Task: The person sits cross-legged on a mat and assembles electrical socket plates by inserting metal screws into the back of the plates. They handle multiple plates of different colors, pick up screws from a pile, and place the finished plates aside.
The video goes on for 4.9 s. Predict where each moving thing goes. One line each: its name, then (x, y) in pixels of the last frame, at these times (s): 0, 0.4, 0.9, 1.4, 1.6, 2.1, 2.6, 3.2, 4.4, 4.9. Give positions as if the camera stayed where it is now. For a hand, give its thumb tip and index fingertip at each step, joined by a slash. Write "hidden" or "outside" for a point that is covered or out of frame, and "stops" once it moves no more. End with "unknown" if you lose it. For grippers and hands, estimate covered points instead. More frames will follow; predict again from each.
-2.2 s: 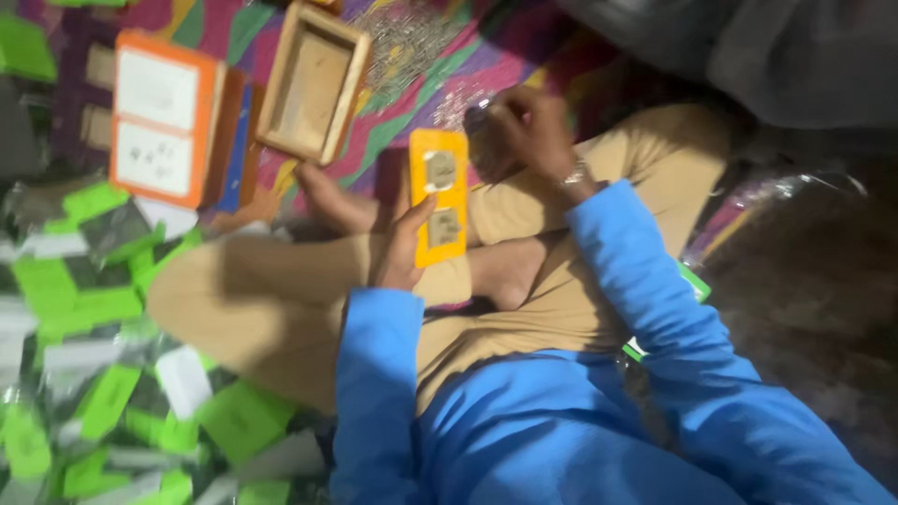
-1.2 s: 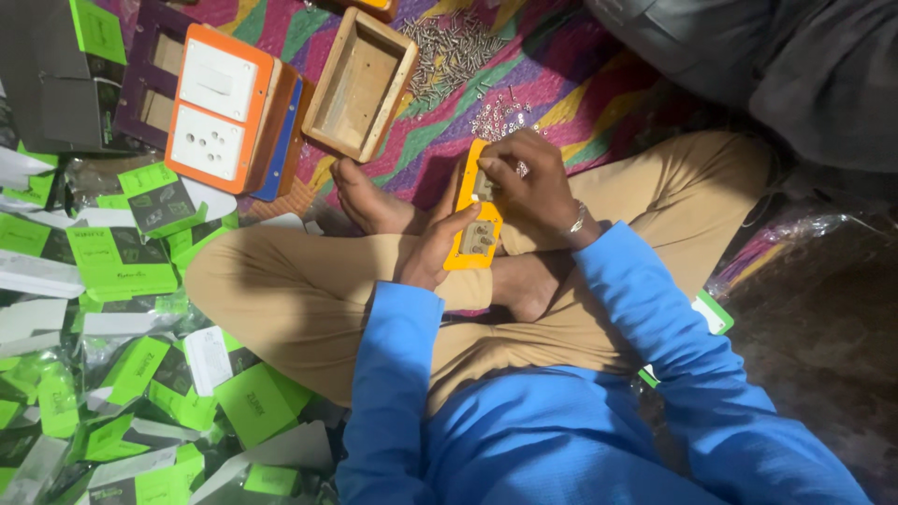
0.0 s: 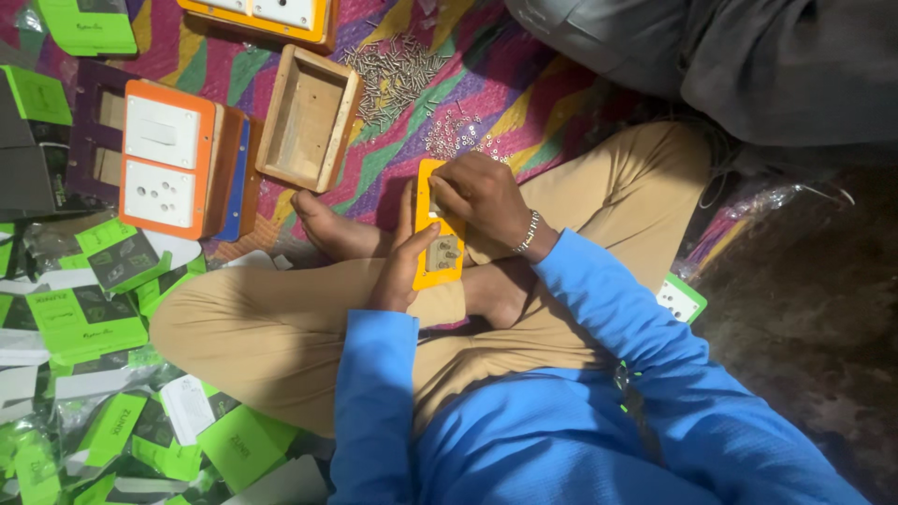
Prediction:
yellow socket plate with white switch and socket: (439, 224) (438, 223) (439, 220) (444, 216) (449, 213) (455, 209) (455, 203) (445, 200) stops
left hand: (434, 226)/(415, 182) (434, 226)/(414, 183) (441, 226)/(422, 177) (453, 224)/(428, 166) (451, 228)/(430, 175) (460, 223)/(442, 166) (463, 214)/(444, 155) (451, 212)/(429, 150) (458, 228)/(436, 149) (461, 241)/(444, 154)
right hand: (434, 184)/(440, 179) (436, 182)/(435, 178) (440, 179)/(441, 180) (454, 170)/(446, 152) (458, 170)/(456, 152) (470, 151)/(468, 146) (468, 144)/(470, 137) (445, 136)/(446, 123) (461, 118)/(459, 124) unknown

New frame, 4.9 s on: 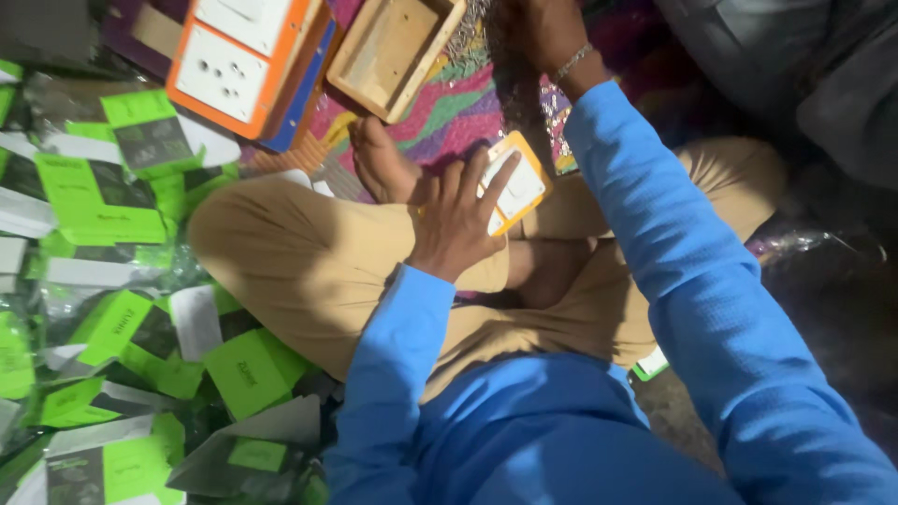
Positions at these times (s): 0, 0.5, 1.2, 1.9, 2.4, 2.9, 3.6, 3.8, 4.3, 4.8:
yellow socket plate with white switch and socket: (497, 194) (505, 175) (489, 157) (462, 140) (473, 133) (485, 126) (488, 143) (490, 140) (499, 140) (505, 149)
left hand: (500, 234)/(514, 153) (513, 198)/(508, 138) (500, 197)/(491, 125) (490, 170)/(470, 141) (480, 157)/(473, 131) (488, 158)/(475, 129) (479, 153)/(476, 131) (483, 149)/(481, 125) (499, 155)/(501, 127) (502, 162)/(502, 132)

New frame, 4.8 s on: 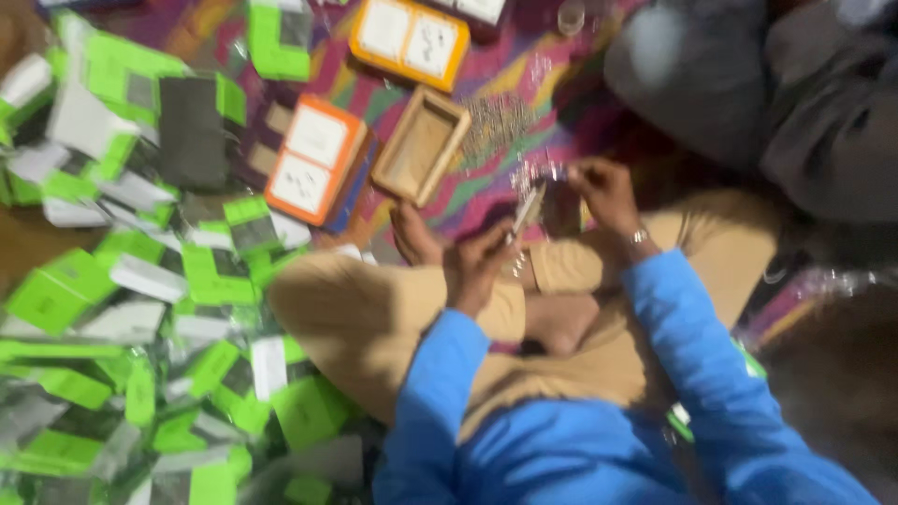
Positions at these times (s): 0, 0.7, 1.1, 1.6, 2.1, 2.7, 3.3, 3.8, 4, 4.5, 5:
left hand: (515, 244)/(515, 220) (499, 250)/(503, 234) (502, 251)/(504, 236) (506, 253)/(516, 238) (508, 252)/(517, 236) (511, 252)/(513, 239) (510, 246)/(517, 237) (507, 240)/(513, 234) (506, 229)/(512, 226) (503, 215)/(512, 214) (501, 211)/(511, 214)
right hand: (569, 171)/(568, 171) (544, 195)/(545, 207) (540, 198)/(543, 208) (540, 196)/(545, 207) (540, 196)/(550, 208) (538, 242)/(539, 233) (523, 244)/(529, 233) (527, 239)/(526, 234) (523, 234)/(524, 226) (513, 221)/(520, 215) (510, 223)/(515, 213)

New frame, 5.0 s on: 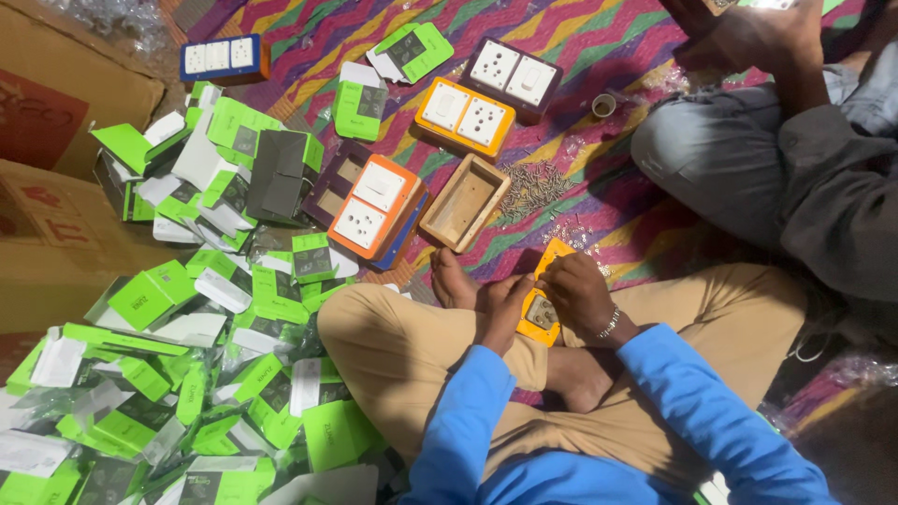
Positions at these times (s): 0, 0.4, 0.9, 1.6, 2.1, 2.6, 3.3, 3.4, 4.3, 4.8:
yellow socket plate with white switch and socket: (547, 292) (546, 292) (545, 292) (547, 291) (547, 292) (548, 294) (585, 299) (579, 300) (510, 279) (536, 281)
left hand: (531, 276)/(540, 280) (529, 276)/(538, 279) (528, 279)/(535, 278) (529, 278)/(537, 279) (532, 279)/(537, 278) (528, 279)/(527, 293) (602, 341)/(590, 294) (590, 338)/(587, 297) (501, 294)/(496, 273) (524, 293)/(522, 278)
right hand: (539, 287)/(545, 278) (544, 290)/(545, 283) (545, 289)/(544, 282) (546, 295)/(542, 284) (544, 283)/(543, 271) (559, 271)/(559, 266) (602, 268)/(565, 257) (599, 272)/(564, 264) (592, 276)/(586, 263) (585, 284)/(585, 272)

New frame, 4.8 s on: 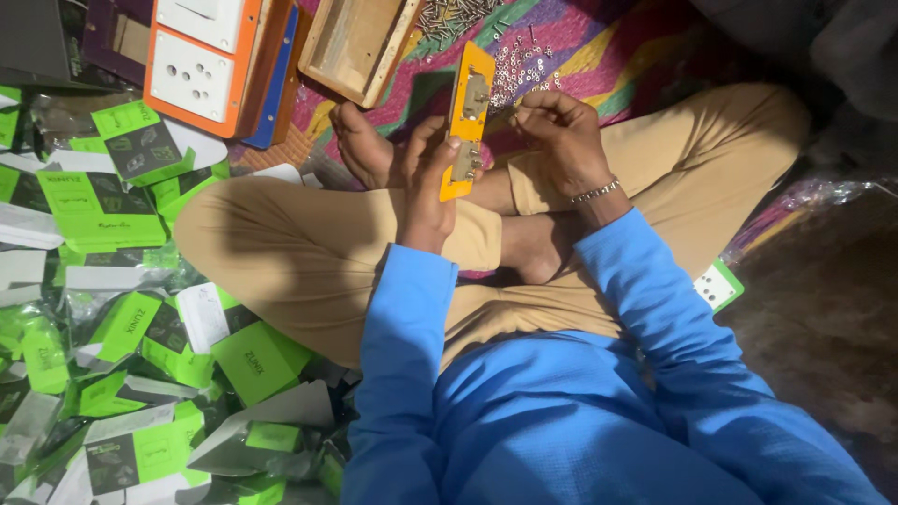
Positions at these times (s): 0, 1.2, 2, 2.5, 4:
right hand: (527, 116)/(527, 101) (518, 101)/(520, 94) (517, 88)/(518, 78) (476, 125)/(477, 117) (469, 130)/(466, 116)

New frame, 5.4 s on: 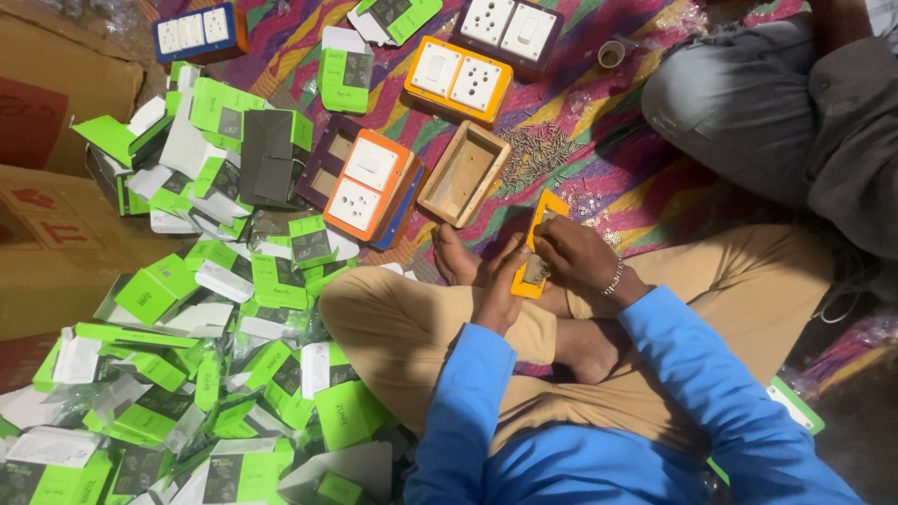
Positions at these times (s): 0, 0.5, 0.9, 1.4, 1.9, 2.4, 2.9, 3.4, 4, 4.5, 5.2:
right hand: (539, 243)/(540, 236) (536, 243)/(540, 236) (537, 247)/(540, 239) (541, 244)/(541, 236) (538, 243)/(545, 243) (540, 244)/(543, 240) (539, 244)/(544, 211) (543, 241)/(546, 227) (555, 260)/(547, 228) (550, 250)/(554, 231) (546, 254)/(556, 246)

